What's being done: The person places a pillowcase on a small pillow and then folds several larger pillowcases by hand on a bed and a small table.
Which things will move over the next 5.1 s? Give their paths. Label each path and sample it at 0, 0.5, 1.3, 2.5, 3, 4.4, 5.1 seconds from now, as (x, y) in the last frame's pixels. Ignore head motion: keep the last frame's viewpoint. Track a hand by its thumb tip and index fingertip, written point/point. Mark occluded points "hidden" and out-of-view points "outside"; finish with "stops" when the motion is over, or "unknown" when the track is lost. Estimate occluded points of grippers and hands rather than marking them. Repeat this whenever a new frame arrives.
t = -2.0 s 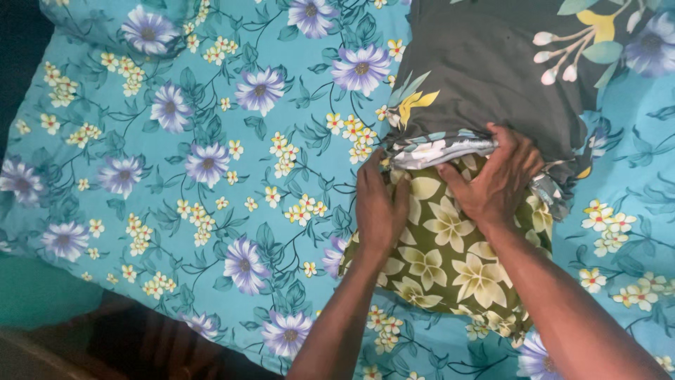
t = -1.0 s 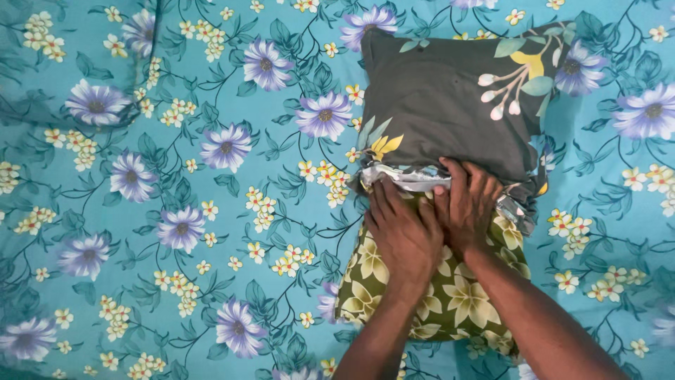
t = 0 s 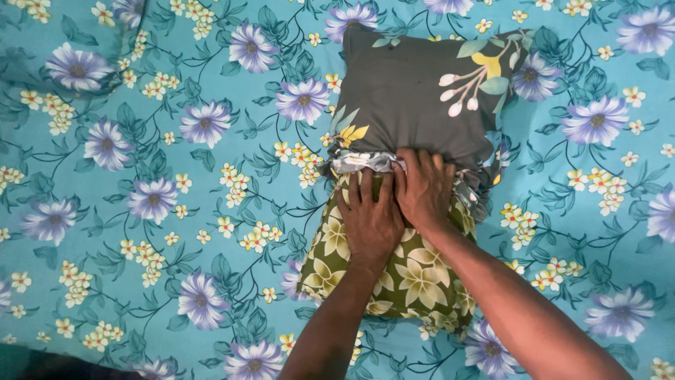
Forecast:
dark gray floral pillowcase: (420, 100) (421, 92) (406, 116) (405, 107) (408, 106) (340, 132) (364, 119)
small olive green floral pillow: (399, 216) (400, 211) (391, 216) (393, 211) (393, 208) (386, 247) (382, 238)
left hand: (393, 199)/(387, 171) (391, 202)/(384, 177) (399, 203)/(365, 175) (394, 202)/(364, 175) (393, 199)/(361, 175) (403, 166)/(415, 147) (430, 181)/(433, 134)
right hand: (396, 166)/(399, 156) (399, 129)/(404, 119) (439, 198)/(451, 177) (451, 177)/(467, 182) (411, 220)/(449, 203) (394, 240)/(424, 220) (404, 232)/(429, 220)

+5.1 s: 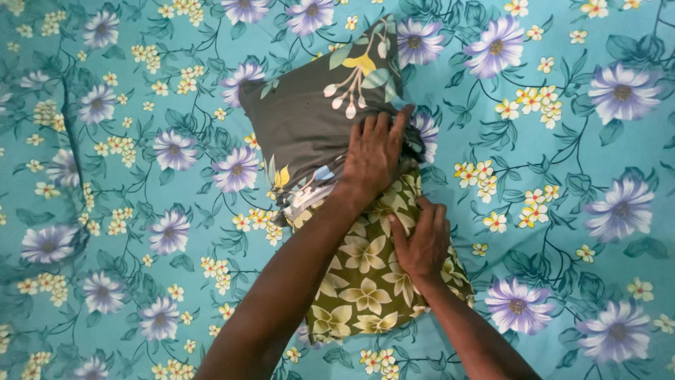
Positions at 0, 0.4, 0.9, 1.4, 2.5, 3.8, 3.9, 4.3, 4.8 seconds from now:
dark gray floral pillowcase: (322, 118) (347, 84) (359, 53) (344, 66) (365, 48) (328, 118) (336, 121) (273, 164) (267, 149)
small olive green floral pillow: (369, 227) (371, 203) (372, 180) (375, 187) (378, 170) (358, 244) (357, 232) (304, 269) (303, 262)
left hand: (408, 159)/(399, 111) (370, 141)/(341, 121) (342, 80)/(336, 70) (369, 153)/(358, 122) (299, 102)/(288, 103) (418, 242)/(380, 181) (396, 242)/(379, 210) (347, 217)/(333, 200) (358, 206)/(359, 160)
right hand: (390, 217)/(415, 199) (403, 200)/(418, 180) (404, 196)/(421, 173) (412, 188)/(430, 163) (418, 179)/(435, 154) (412, 208)/(406, 177) (446, 201)/(437, 190) (353, 251)/(377, 215) (338, 259)/(359, 229)

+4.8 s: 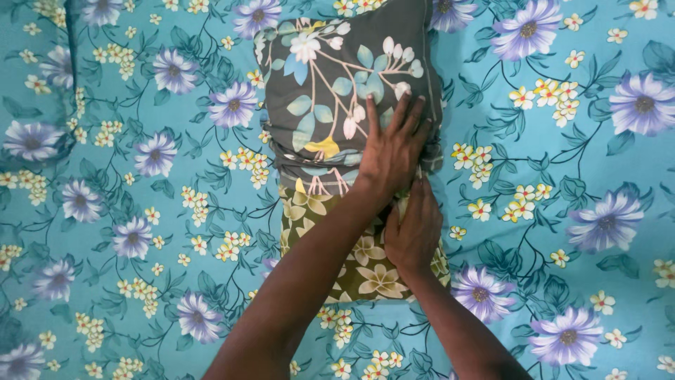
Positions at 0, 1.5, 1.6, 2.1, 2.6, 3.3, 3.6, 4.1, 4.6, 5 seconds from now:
dark gray floral pillowcase: (350, 93) (368, 64) (373, 62) (395, 40) (397, 40) (397, 49) (396, 45) (396, 41) (403, 49) (410, 49)
small olive green floral pillow: (359, 206) (380, 185) (381, 183) (391, 170) (393, 166) (395, 169) stops
left hand: (419, 161)/(428, 119) (377, 140)/(361, 109) (380, 132)/(366, 105) (388, 80)/(368, 69) (381, 90)/(363, 79) (328, 138)/(321, 119) (321, 105)/(316, 94) (331, 115)/(316, 97) (377, 138)/(340, 132) (375, 136)/(342, 122)
right hand: (394, 207)/(419, 180) (413, 193)/(437, 164) (415, 192)/(440, 163) (426, 190)/(450, 163) (427, 186)/(452, 160) (432, 182)/(457, 158) (431, 183)/(455, 157) (432, 181)/(457, 157) stops

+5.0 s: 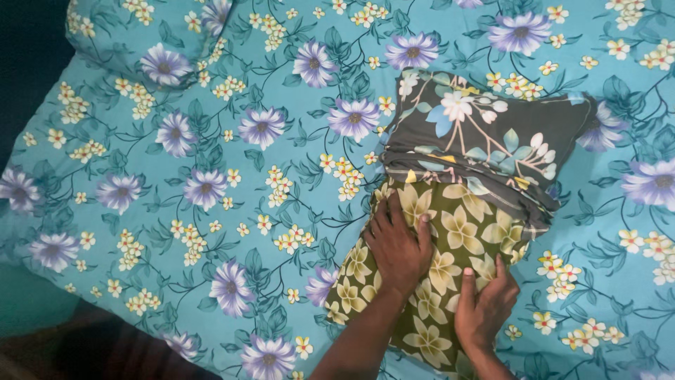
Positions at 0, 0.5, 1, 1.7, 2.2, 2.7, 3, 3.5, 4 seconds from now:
dark gray floral pillowcase: (477, 142) (488, 138) (494, 141) (476, 120) (476, 115) (470, 111) (478, 110) (466, 121) (464, 120)
small olive green floral pillow: (438, 253) (432, 263) (422, 254) (438, 245) (441, 235) (433, 232) (434, 230) (419, 240) (435, 248)
left hand: (424, 217)/(391, 193) (421, 226)/(387, 195) (418, 221)/(387, 194) (419, 217)/(388, 193) (417, 217)/(386, 194) (413, 211)/(382, 188) (414, 203)/(382, 179) (400, 214)/(370, 189) (409, 220)/(376, 196)
right hand: (464, 272)/(499, 257) (393, 185)/(393, 162) (398, 143)/(394, 139) (446, 173)/(462, 148) (470, 139)/(486, 125) (482, 147)/(490, 135) (512, 192)/(522, 176) (513, 186)/(517, 171) (527, 173)/(537, 158)

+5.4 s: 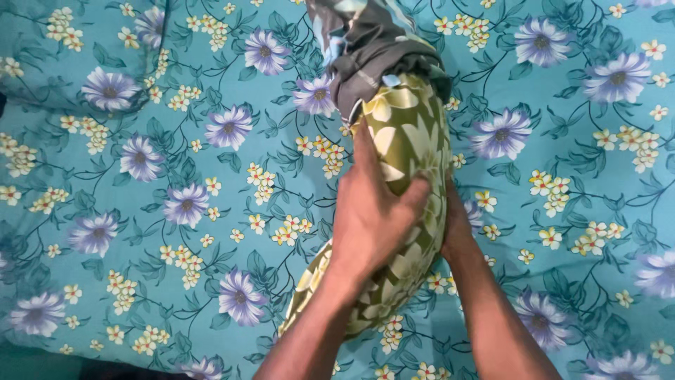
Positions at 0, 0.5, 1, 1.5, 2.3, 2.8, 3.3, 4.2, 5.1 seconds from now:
dark gray floral pillowcase: (374, 47) (379, 84) (355, 86) (355, 86) (337, 113) (317, 128) (339, 99) (366, 67) (372, 52)
small olive green floral pillow: (395, 185) (386, 205) (396, 201) (386, 204) (380, 228) (388, 225) (383, 218) (388, 198) (392, 186)
left hand: (420, 184)/(368, 117) (496, 241)/(461, 191) (379, 210)/(336, 184) (379, 207)/(342, 180) (408, 127)/(411, 109) (391, 108)/(388, 110) (426, 116)/(422, 104) (371, 97)/(373, 80) (367, 131)/(369, 98)
right hand: (446, 178)/(420, 171) (473, 201)/(440, 182) (453, 179)/(473, 151) (380, 202)/(407, 157) (382, 226)/(407, 185) (380, 229)/(405, 189) (389, 209)/(413, 175) (396, 198)/(421, 165) (403, 185)/(428, 155)

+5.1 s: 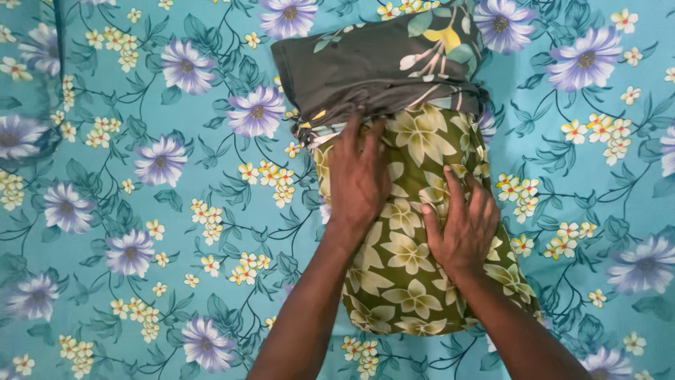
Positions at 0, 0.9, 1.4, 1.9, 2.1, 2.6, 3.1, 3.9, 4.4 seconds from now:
dark gray floral pillowcase: (380, 69) (405, 55) (396, 50) (411, 118) (419, 115) (405, 64) (418, 54) (424, 45) (425, 43)
small olive green floral pillow: (411, 206) (422, 200) (421, 193) (391, 241) (398, 245) (380, 213) (386, 199) (385, 203) (375, 201)
left hand: (379, 152)/(378, 118) (318, 94)/(309, 79) (364, 166)/(329, 159) (355, 224)/(329, 201) (332, 230)/(307, 206) (457, 166)/(449, 123) (465, 171)/(454, 131) (466, 177)/(461, 134) (467, 176)/(462, 137)
right hand: (424, 204)/(449, 168) (438, 205)/(466, 170) (438, 192)/(467, 154) (416, 262)/(446, 224) (468, 238)/(481, 213) (473, 135)/(485, 105) (490, 111)/(494, 93) (499, 92)/(506, 59) (418, 93)/(423, 70)

